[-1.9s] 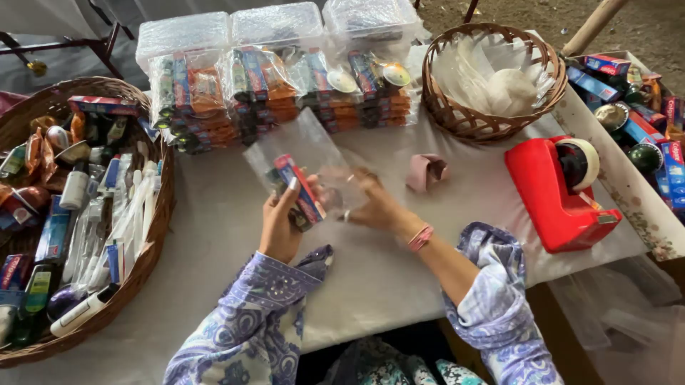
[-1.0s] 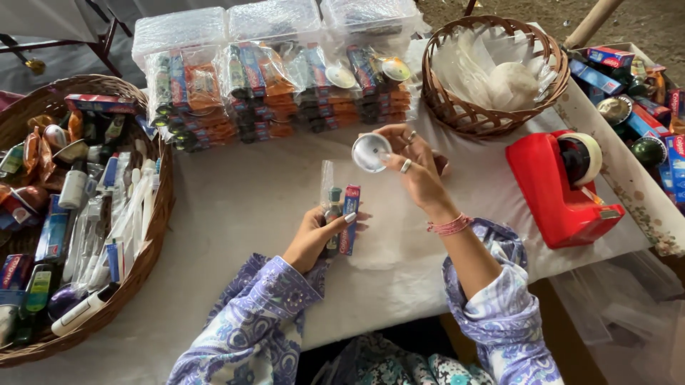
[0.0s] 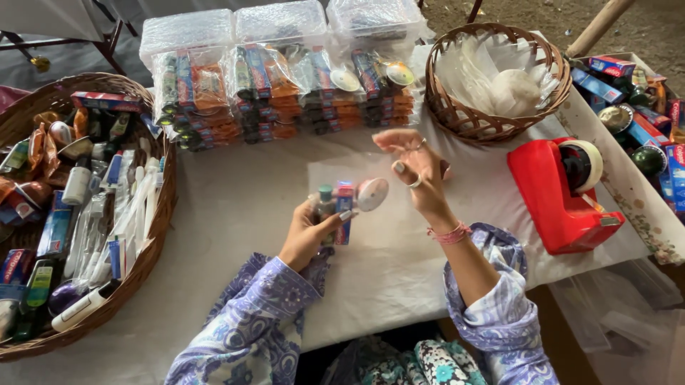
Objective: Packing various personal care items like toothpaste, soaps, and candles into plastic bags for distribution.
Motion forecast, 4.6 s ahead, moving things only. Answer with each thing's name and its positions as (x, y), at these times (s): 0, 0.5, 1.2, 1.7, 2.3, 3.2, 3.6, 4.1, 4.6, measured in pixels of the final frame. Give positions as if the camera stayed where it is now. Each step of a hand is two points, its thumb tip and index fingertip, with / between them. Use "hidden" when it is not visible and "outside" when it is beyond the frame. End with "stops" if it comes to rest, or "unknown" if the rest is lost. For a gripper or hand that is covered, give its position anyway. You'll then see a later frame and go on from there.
clear plastic bag with green bottle and toothpaste: (348, 203) (332, 193) (330, 196) (333, 193) (333, 192) (334, 205) (331, 138) (324, 90) (330, 77)
small round cup with white lid: (370, 194) (354, 197) (351, 210) (355, 209) (353, 213) (357, 222) (354, 156) (346, 97) (345, 83)
left hand: (344, 215)/(344, 202) (320, 195)/(323, 180) (298, 184)/(300, 174) (304, 182)/(302, 166) (293, 179)/(295, 167) (292, 173)/(300, 181) (284, 100)/(285, 103) (289, 58)/(288, 64) (342, 88)/(318, 60)
right hand: (389, 164)/(383, 142) (367, 176)/(365, 164) (367, 170)/(358, 166) (366, 174)/(357, 166) (370, 162)/(364, 160) (369, 167)/(365, 163) (370, 94)/(366, 92) (355, 54)/(357, 51) (375, 50)/(376, 42)

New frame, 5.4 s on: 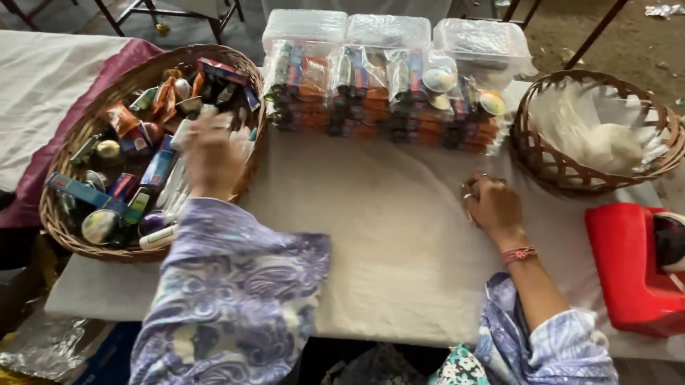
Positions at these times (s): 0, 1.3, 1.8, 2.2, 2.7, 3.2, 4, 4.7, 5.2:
pink cloth: (469, 198) (456, 187) (455, 187) (455, 187) (456, 188) (456, 187) (461, 183) (481, 210) (489, 224)
small orange soap packet: hidden hidden (163, 112) (156, 108) (181, 87) (184, 98) (163, 85) (373, 210) (358, 190)
small green hair oil bottle: hidden hidden hidden (147, 93) (178, 66) hidden hidden (405, 213) (381, 189)
small blue and red toothpaste box: hidden hidden hidden hidden hidden hidden hidden (383, 193) (373, 174)
left hand: (241, 138)/(226, 120) (164, 110)/(130, 105) (162, 128)/(145, 113) (160, 115)/(136, 113) (183, 91)/(177, 86) (214, 107)/(211, 104) (206, 87)/(200, 81) (376, 205)/(385, 181) (382, 191)/(368, 186)
right hand: (465, 187)/(470, 184) (467, 197)/(470, 194) (465, 199)/(469, 196) (466, 199)/(469, 195) (467, 199)/(469, 196) (466, 199)/(469, 196) (461, 200)/(465, 195) (465, 198)/(472, 197) (471, 207)/(496, 200)

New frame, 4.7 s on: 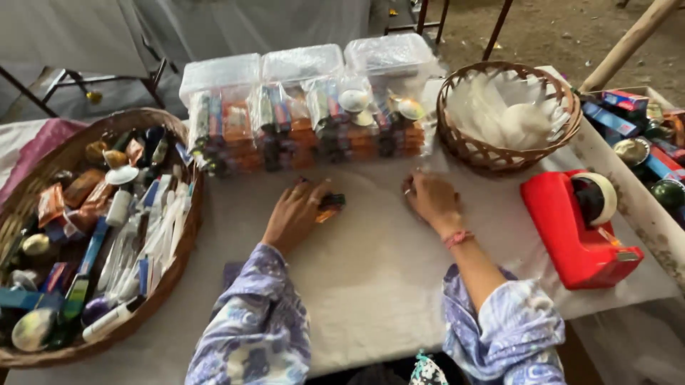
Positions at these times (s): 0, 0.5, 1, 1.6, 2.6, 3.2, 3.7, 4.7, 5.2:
pink cloth: (410, 188) (418, 200) hidden hidden (365, 204) (332, 215) (337, 216) (384, 182) (375, 192)
small orange soap packet: (324, 215) (303, 199) (338, 209) (331, 218) (335, 212) (341, 194) (343, 197) (350, 205) (365, 220)
small green hair oil bottle: (331, 205) (299, 188) stops
small blue and red toothpaste box: (332, 198) (313, 180) stops
left hand: (326, 210)/(328, 186) (325, 195)/(312, 193) (317, 196)/(355, 196) (303, 200)/(346, 194) (347, 212)/(337, 202) (301, 201)/(345, 199) (305, 202)/(352, 198) (351, 214)/(353, 197) (367, 222)/(353, 200)
right hand: (407, 184)/(413, 181) (413, 190)/(432, 178) (361, 203)/(359, 185) (352, 226)/(327, 209) (371, 209)/(358, 194) (344, 234)/(320, 216) (348, 231)/(329, 214) (407, 172)/(390, 166) (372, 192)/(369, 189)

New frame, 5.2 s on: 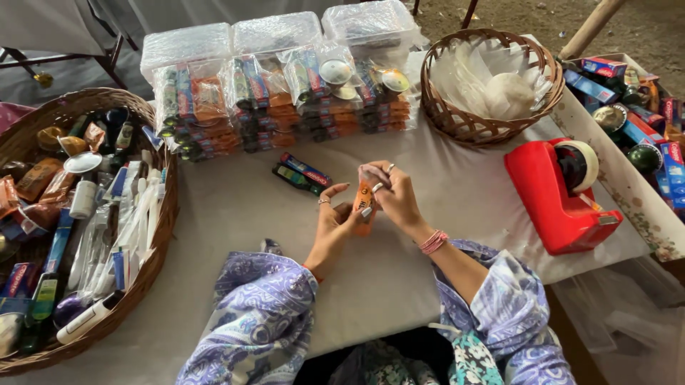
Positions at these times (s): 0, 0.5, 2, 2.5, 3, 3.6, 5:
pink cloth: (369, 176) (328, 183) (347, 202) (407, 149) (388, 158) (349, 174) (350, 196)
small orange soap packet: (364, 207) hidden hidden (378, 184) stops
small green hair oil bottle: (296, 179) (296, 179) (296, 179) (303, 180) (342, 177) (332, 212) (349, 179)
left hand: (363, 209)/(346, 186) (302, 183)/(343, 178) (326, 194)/(351, 187) (286, 188)/(283, 157) (319, 186)/(328, 204) (315, 195)/(336, 215) (326, 190)/(340, 219)
right hand: (366, 177)/(363, 173) (342, 217)/(320, 198) (336, 220)/(344, 184) (409, 148)/(411, 143) (396, 164)/(388, 160) (341, 214)/(327, 192) (349, 204)/(340, 196)

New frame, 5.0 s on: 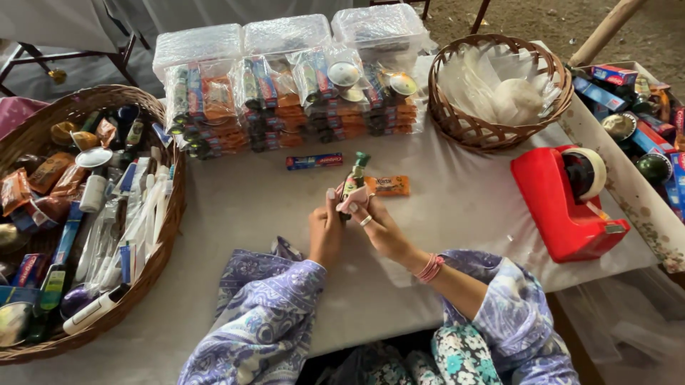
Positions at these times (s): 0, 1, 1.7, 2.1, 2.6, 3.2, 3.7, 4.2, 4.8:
pink cloth: (353, 199) (345, 214) (348, 213) (354, 205) (367, 181) (385, 171) (379, 175) (344, 187) (379, 181)
small green hair oil bottle: (352, 182) (324, 184) (326, 181) (332, 188) (347, 207) (354, 193) (366, 197) (347, 180) (364, 202)
left hand: (329, 193)/(343, 222) (324, 191)/(336, 193) (329, 189)/(336, 184) (329, 190)/(328, 178) (334, 195)/(356, 194) (346, 202)/(356, 191) (356, 205)/(361, 220) (319, 196)/(344, 201) (338, 198)/(352, 229)
right hand: (353, 206)/(343, 198) (349, 224)/(352, 205) (353, 219)/(340, 191) (358, 211)/(348, 193) (372, 187)/(366, 173) (394, 166)/(393, 157) (382, 176)/(385, 162) (339, 233)/(332, 218) (389, 170)/(385, 172)

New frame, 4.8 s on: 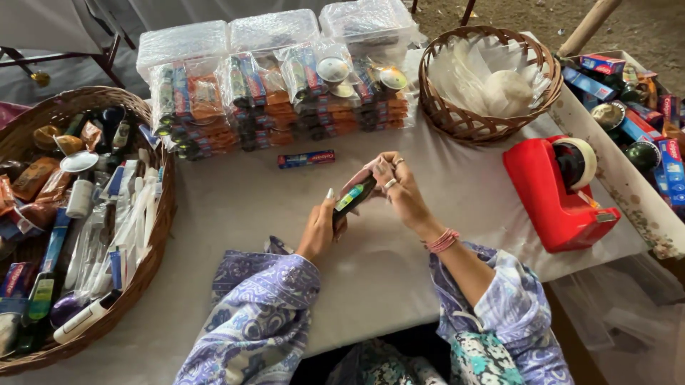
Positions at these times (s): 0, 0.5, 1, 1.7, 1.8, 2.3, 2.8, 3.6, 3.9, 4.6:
pink cloth: (369, 176) (362, 173) (349, 188) (380, 181) (391, 172) (333, 188) (331, 181) (321, 184) (354, 169) (340, 176)
small green hair oil bottle: (353, 197) (341, 201) (357, 189) (377, 166) (393, 165) stops
small blue and red toothpaste box: (306, 159) (306, 159) (306, 159) (307, 160) (312, 163) (348, 184) (347, 182) (343, 182) (330, 193) (321, 198)
left hand: (328, 194)/(343, 225) (330, 194)/(345, 219) (345, 204)/(347, 231) (295, 177)/(283, 153) (298, 177)/(282, 157) (337, 206)/(321, 174) (332, 201)/(316, 176) (311, 182)/(310, 170) (333, 203)/(307, 165) (331, 197)/(320, 179)
right hand: (378, 165)/(375, 167) (364, 196)/(346, 179) (372, 175)/(366, 163) (372, 180)/(375, 165) (391, 168)/(392, 157) (350, 211)/(334, 187) (351, 215)/(326, 201) (345, 212)/(322, 202) (365, 195)/(349, 179) (354, 202)/(334, 178)

